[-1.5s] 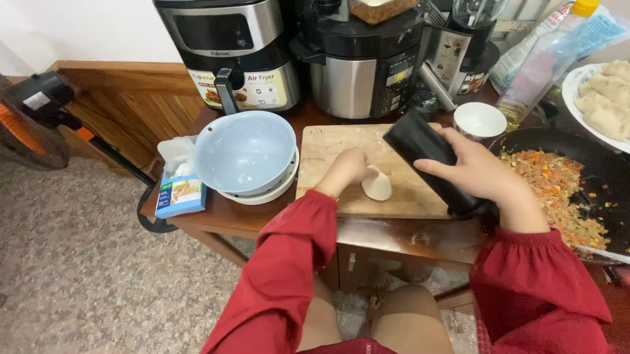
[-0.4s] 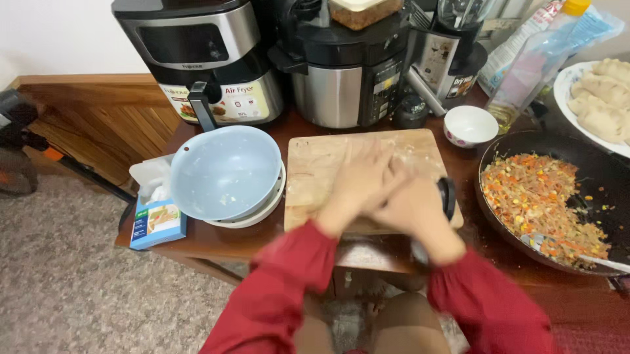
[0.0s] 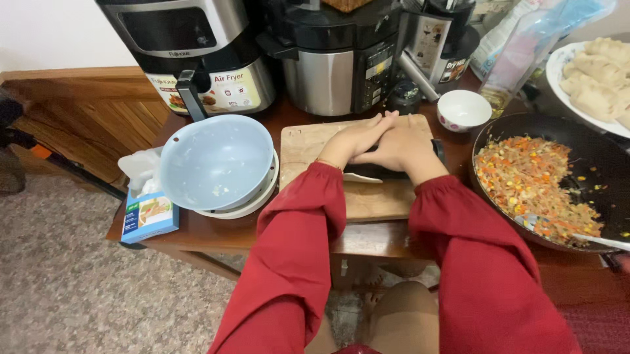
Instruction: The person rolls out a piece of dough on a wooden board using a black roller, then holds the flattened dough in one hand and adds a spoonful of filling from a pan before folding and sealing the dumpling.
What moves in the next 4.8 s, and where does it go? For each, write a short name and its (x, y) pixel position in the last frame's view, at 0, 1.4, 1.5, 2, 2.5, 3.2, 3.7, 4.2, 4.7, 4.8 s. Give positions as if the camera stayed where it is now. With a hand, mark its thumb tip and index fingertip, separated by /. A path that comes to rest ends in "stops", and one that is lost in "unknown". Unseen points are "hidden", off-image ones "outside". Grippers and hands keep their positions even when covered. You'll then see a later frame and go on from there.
black cylindrical roller: (392, 165) (392, 210) (393, 199) (388, 205) (391, 201) (404, 202) (389, 191) (364, 224) (378, 203) (379, 208)
flat round piece of dough: (362, 177) hidden hidden hidden (359, 193) (370, 179) (353, 198) stops
left hand: (397, 110)/(382, 112) (391, 219)/(374, 155) (386, 185)/(374, 141) (380, 202)/(373, 152) (352, 174)/(350, 162) (357, 170)/(354, 165) (347, 139)/(346, 134) (364, 170)/(371, 184) (392, 152)/(396, 154) (373, 159)/(388, 153)
right hand: (347, 160)/(380, 123) (341, 239)/(358, 174) (341, 215)/(359, 153) (347, 222)/(358, 171) (362, 197)/(388, 170) (404, 180)/(384, 194) (366, 204)/(375, 163) (335, 221)/(346, 197) (363, 214)/(375, 174) (355, 223)/(362, 189)

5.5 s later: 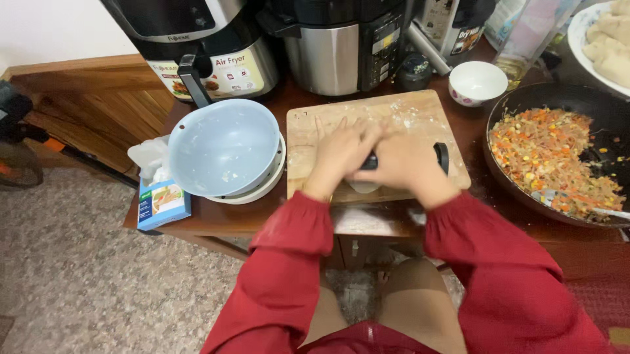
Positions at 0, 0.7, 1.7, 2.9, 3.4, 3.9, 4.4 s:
black cylindrical roller: (394, 161) (433, 173) (419, 179) (413, 185) (412, 201) (419, 180) (412, 182)
left hand: (382, 133)/(371, 127) (365, 172)/(352, 162) (403, 132)/(400, 135) (411, 172)/(396, 150) (398, 186)/(391, 166) (418, 136)/(396, 149) (392, 147)/(394, 145)
right hand: (344, 179)/(371, 155) (411, 188)/(421, 141) (402, 200)/(401, 158) (396, 208)/(400, 165) (399, 195)/(400, 171) (386, 183)/(394, 167) (397, 205)/(409, 155)

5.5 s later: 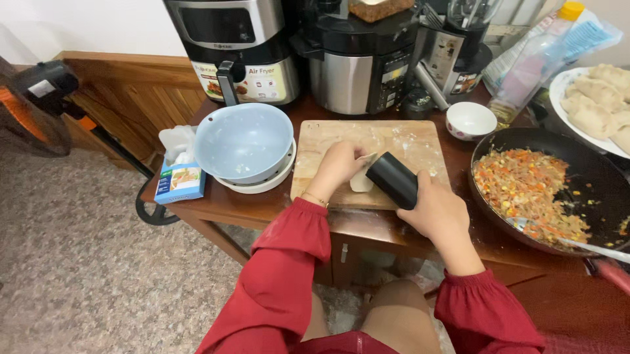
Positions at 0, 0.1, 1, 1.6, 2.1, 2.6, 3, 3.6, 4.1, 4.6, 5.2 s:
black cylindrical roller: (408, 191) (407, 190) (389, 173) (389, 195) (390, 184) (394, 197) (374, 201) (397, 185) (421, 174) (415, 181) (395, 197)
flat round piece of dough: (363, 175) (362, 176) hidden hidden hidden hidden hidden (359, 172) (362, 169) (365, 188) (365, 194)
left hand: (368, 162)/(367, 160) (368, 162)/(366, 159) (400, 140)/(388, 148) (401, 174)/(392, 156) (417, 149)/(405, 149) (428, 141)/(408, 151) (386, 162)/(383, 153) (377, 101)/(388, 105) (366, 162)/(357, 154) (360, 185)/(351, 175) (409, 146)/(403, 157)
right hand: (394, 211)/(422, 188) (394, 212)/(422, 188) (387, 186)/(387, 164) (360, 201)/(385, 176) (357, 177)/(384, 173) (360, 171)/(386, 173) (343, 206)/(368, 190) (376, 174)/(385, 182) (432, 164)/(416, 173) (399, 183)/(405, 175) (379, 203)/(394, 174)

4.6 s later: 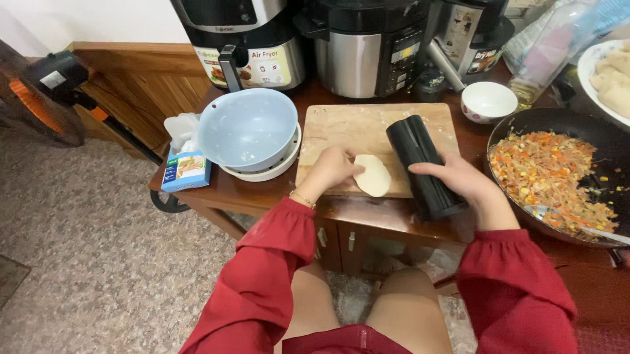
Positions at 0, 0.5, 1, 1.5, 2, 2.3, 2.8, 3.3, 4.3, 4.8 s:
black cylindrical roller: (424, 167) (403, 184) (391, 176) (377, 180) (441, 206) (462, 213) (410, 160) (404, 173) (386, 169) (397, 175)
flat round piece of dough: (371, 175) (372, 182) (372, 182) (369, 179) (365, 176) (374, 169) (358, 142) stops
left hand: (366, 172)/(357, 162) (417, 130)/(412, 142) (405, 127)/(398, 148) (354, 135)/(365, 140) (365, 167)/(363, 162) (374, 158)/(363, 150) (381, 102)/(378, 105) (389, 128)/(397, 131) (351, 126)/(369, 121) (403, 125)/(394, 143)
right hand: (407, 170)/(414, 161) (386, 190)/(402, 160) (377, 185)/(393, 154) (358, 186)/(352, 154) (428, 221)/(450, 163) (460, 223)/(466, 175) (397, 176)/(403, 129) (374, 188)/(388, 156) (380, 188)/(391, 142) (368, 174)/(392, 141)

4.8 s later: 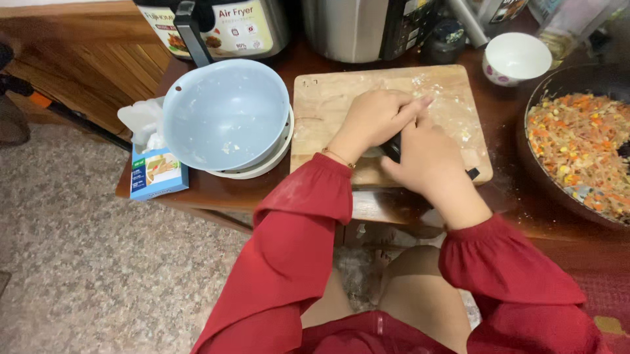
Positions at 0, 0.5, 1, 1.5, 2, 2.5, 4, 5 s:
black cylindrical roller: (418, 162) (418, 162) (400, 167) (484, 215) (512, 230) (437, 161) (413, 176) (418, 162)
flat round piece of dough: (387, 145) (387, 145) (387, 145) (383, 135) (383, 148) (384, 160) stops
left hand: (430, 102)/(412, 121) (416, 118)/(405, 107) (352, 149)/(362, 118) (375, 128)/(358, 118) (405, 108)/(405, 114) (416, 101)/(417, 103) (447, 101)/(429, 115) (409, 106)/(404, 100)
right hand: (381, 162)/(408, 118) (380, 157)/(399, 116) (368, 183)/(358, 139) (469, 223)/(500, 170) (502, 240)/(526, 185) (426, 177)/(419, 125) (384, 142)/(412, 130) (416, 113)/(432, 112)

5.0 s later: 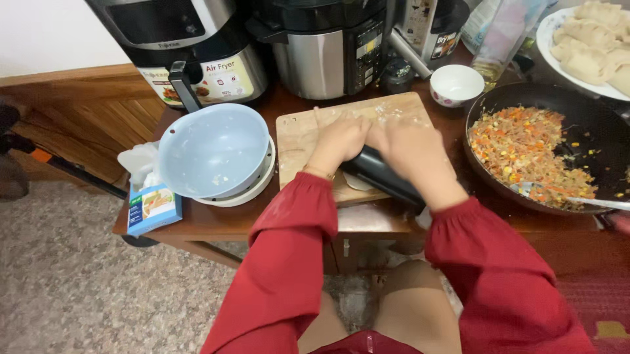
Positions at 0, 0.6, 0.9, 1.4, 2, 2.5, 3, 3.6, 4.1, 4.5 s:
black cylindrical roller: (384, 175) (443, 112) (440, 103) (414, 105) (419, 109) stops
flat round piece of dough: (360, 178) (374, 167) (373, 167) (355, 207) (364, 313) outside (384, 351) (380, 315) (364, 331) (380, 316)
left hand: (367, 128)/(366, 126) (366, 161)/(354, 154) (368, 152)/(359, 154) (349, 191)/(347, 190) (359, 304)/(333, 321) (385, 349)/outside (385, 333)/(373, 341) (374, 312)/(366, 315) (365, 318)/(353, 320) (364, 331)/(357, 314)
right hand: (374, 134)/(390, 133) (445, 113)/(431, 100) (417, 123)/(416, 109) (390, 128)/(386, 119) (374, 297)/(379, 306) outside (395, 339)/(409, 352) (387, 341)/(387, 326) (367, 325)/(370, 326) (375, 331)/(380, 328)

